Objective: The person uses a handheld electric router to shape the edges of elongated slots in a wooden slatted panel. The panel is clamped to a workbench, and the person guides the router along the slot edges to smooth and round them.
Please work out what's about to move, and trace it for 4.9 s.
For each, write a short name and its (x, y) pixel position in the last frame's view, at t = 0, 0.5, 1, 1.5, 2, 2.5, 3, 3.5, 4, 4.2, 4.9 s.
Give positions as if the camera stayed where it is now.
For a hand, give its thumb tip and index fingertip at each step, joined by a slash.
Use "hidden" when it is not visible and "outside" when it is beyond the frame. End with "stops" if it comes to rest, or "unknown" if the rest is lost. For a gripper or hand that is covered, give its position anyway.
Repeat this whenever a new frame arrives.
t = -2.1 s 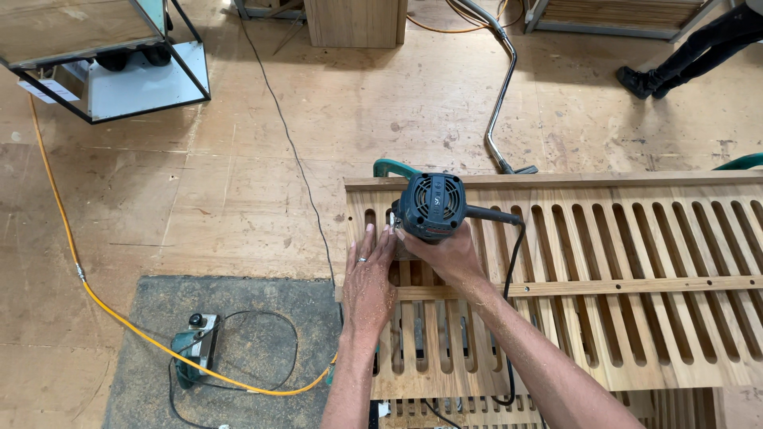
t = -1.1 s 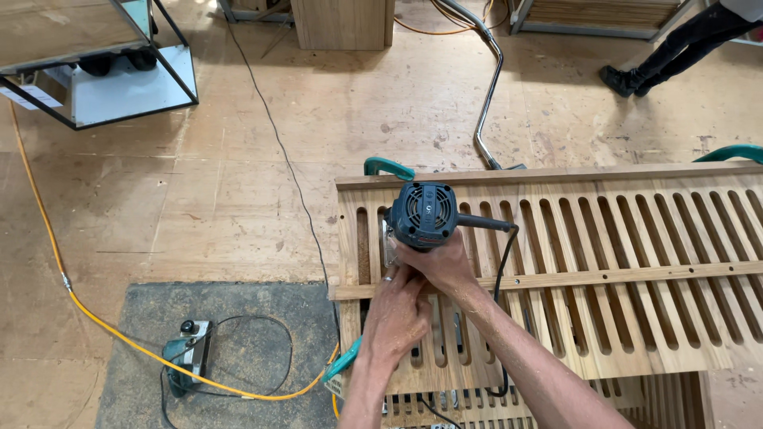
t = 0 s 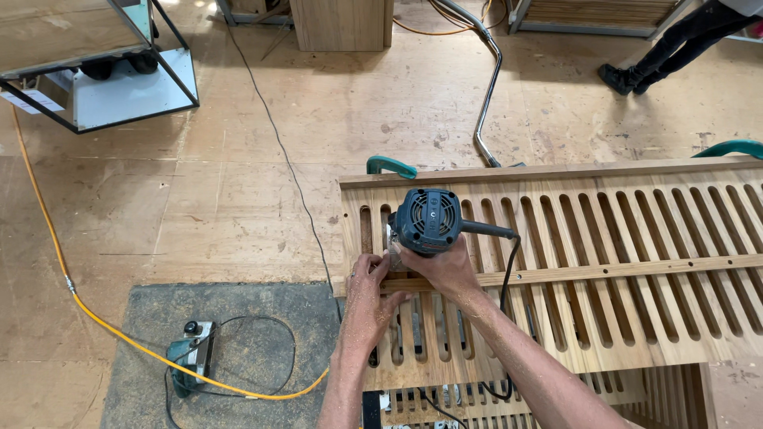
blue Bosch trim router: (424, 226) (425, 230) (428, 232) (430, 233) (428, 234) (429, 232) (430, 219) (428, 205) (427, 194) (427, 191) (428, 181)
left hand: (411, 291)/(396, 256) (410, 289)/(392, 256) (408, 290)/(394, 263) (412, 292)/(389, 248) (412, 290)/(385, 242) (413, 292)/(388, 247) stops
right hand: (399, 248)/(409, 247) (400, 253)/(408, 244) (402, 257)/(417, 233) (405, 256)/(423, 236) (402, 255)/(421, 236) (402, 252)/(419, 231) (397, 240)/(419, 220) (399, 224)/(414, 208) (399, 213)/(415, 193) (399, 210)/(417, 188) (399, 201)/(421, 176)

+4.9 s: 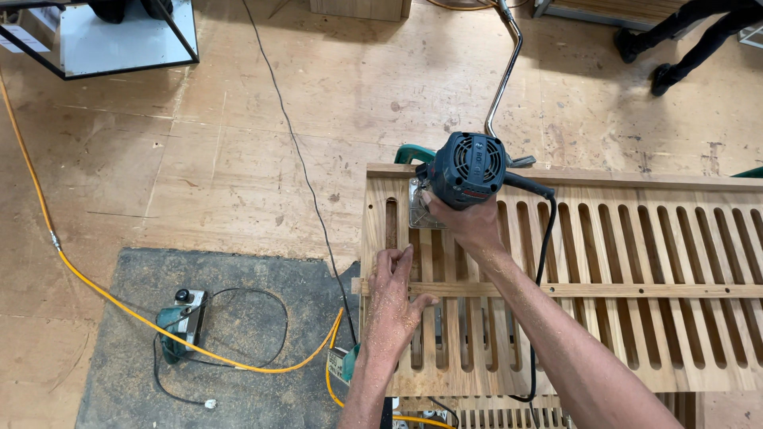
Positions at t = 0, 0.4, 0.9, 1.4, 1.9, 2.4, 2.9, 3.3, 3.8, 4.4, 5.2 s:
blue Bosch trim router: (461, 176) (459, 177) (455, 178) (452, 188) (453, 212) (455, 229) (456, 235) (453, 237) (450, 210) (448, 178) (451, 194)
left hand: (442, 290)/(414, 248) (438, 254)/(410, 222) (417, 229)/(415, 207) (409, 247)/(414, 220) (407, 270)/(416, 241) (412, 284)/(416, 256) (433, 300)/(417, 262) (427, 299)/(412, 256) (426, 263)/(411, 239) (416, 222)/(412, 209) (421, 232)/(416, 222)
right hand: (428, 196)/(452, 169) (420, 199)/(454, 171) (423, 207)/(445, 180) (422, 210)/(443, 191) (419, 234)/(439, 212) (424, 252)/(444, 226) (427, 257)/(453, 223) (423, 256)/(442, 239) (420, 234)/(448, 199) (418, 206)/(452, 172) (415, 221)/(439, 190)

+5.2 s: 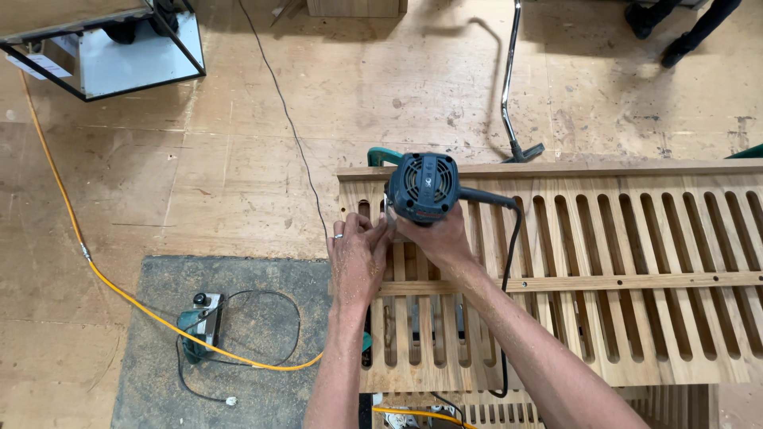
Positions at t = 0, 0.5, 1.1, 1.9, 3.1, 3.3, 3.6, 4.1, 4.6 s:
blue Bosch trim router: (421, 193) (427, 231) (437, 209) (427, 180) (417, 157) (428, 149) (434, 154) (434, 158) (442, 165)
left hand: (392, 233)/(388, 223) (395, 269)/(389, 257) (396, 265)/(389, 249) (394, 255)/(385, 236) (393, 236)/(385, 222) (401, 233)/(392, 222) (410, 234)/(400, 224) (412, 238)/(402, 229) (413, 248)/(404, 232)
right hand: (386, 222)/(411, 190) (388, 248)/(407, 223) (387, 233)/(432, 193) (386, 203)/(406, 186) (394, 162)/(400, 158) (403, 159)/(409, 153) (411, 160)/(416, 161) (411, 167)/(416, 164) (414, 176)/(423, 165)

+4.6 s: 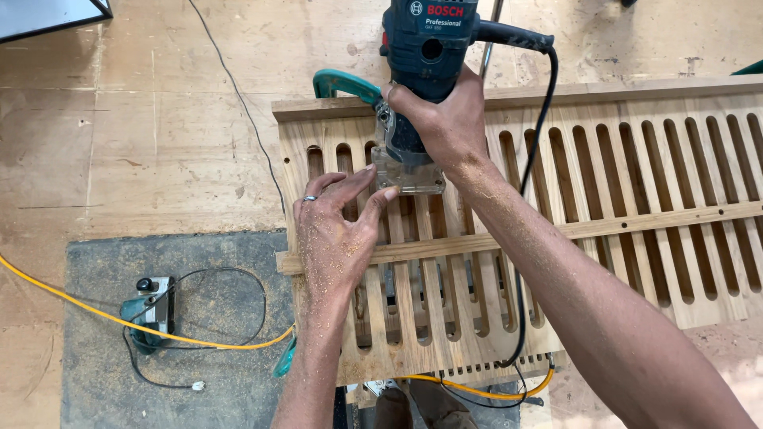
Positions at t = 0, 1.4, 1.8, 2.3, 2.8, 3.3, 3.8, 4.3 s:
blue Bosch trim router: (424, 72) (450, 114) (453, 144) (462, 150) (463, 150) (462, 145) (462, 135) (457, 118)
left hand: (391, 189)/(377, 171) (402, 206)/(386, 189) (403, 211)/(388, 194) (404, 213)/(389, 199) (400, 213)/(388, 198) (394, 207)/(384, 193) (391, 200)/(382, 183) (390, 188)/(382, 171)
right hand: (388, 87)/(397, 75) (400, 151)/(445, 102) (401, 177)/(449, 126) (402, 175)/(428, 148) (408, 178)/(442, 141) (397, 172)/(436, 137) (395, 162)/(441, 130) (398, 148)/(412, 114)

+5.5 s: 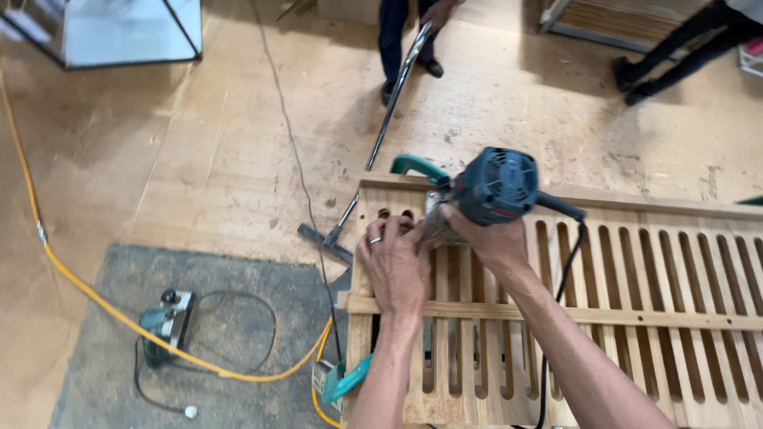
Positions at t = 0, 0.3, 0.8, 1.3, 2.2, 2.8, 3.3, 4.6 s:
blue Bosch trim router: (486, 193) (474, 190) (470, 190) (466, 199) (474, 225) (475, 232) (476, 235) (471, 244)
left hand: (435, 242)/(430, 228) (442, 241)/(435, 232) (417, 257)/(434, 227) (412, 263)/(428, 234) (434, 271)/(432, 257) (433, 277)/(432, 261) (433, 281)/(432, 265) (443, 311)/(427, 270)
right hand: (443, 217)/(474, 196) (443, 212)/(463, 192) (449, 212)/(452, 207) (436, 227)/(453, 205) (435, 248)/(460, 223) (438, 255)/(463, 228) (437, 260)/(461, 231) (434, 271)/(460, 240)

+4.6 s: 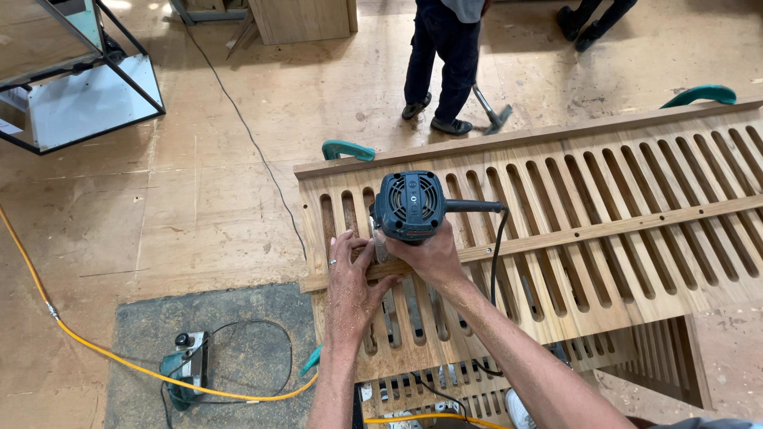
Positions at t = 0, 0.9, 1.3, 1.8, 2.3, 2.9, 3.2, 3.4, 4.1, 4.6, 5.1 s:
blue Bosch trim router: (408, 212) (405, 214) (405, 207) (402, 195) (398, 184) (394, 169) (396, 163) (397, 163) (396, 165) (407, 190) (418, 201)
left hand: (398, 279)/(375, 245) (400, 280)/(372, 242) (402, 278)/(371, 240) (403, 277)/(371, 240) (402, 281)/(371, 240) (407, 279)/(365, 232) (399, 237)/(363, 210) (377, 225)/(357, 196) (372, 221)/(357, 187) (370, 261)/(367, 212) (407, 275)/(374, 220)
right hand: (379, 244)/(399, 212) (378, 242)/(396, 216) (378, 233)/(394, 210) (375, 222)/(396, 194) (367, 213)/(390, 184) (361, 196)/(384, 168) (365, 190)/(392, 159) (367, 191)/(394, 159) (364, 194)/(386, 167) (376, 221)/(401, 191) (384, 229)/(407, 196)

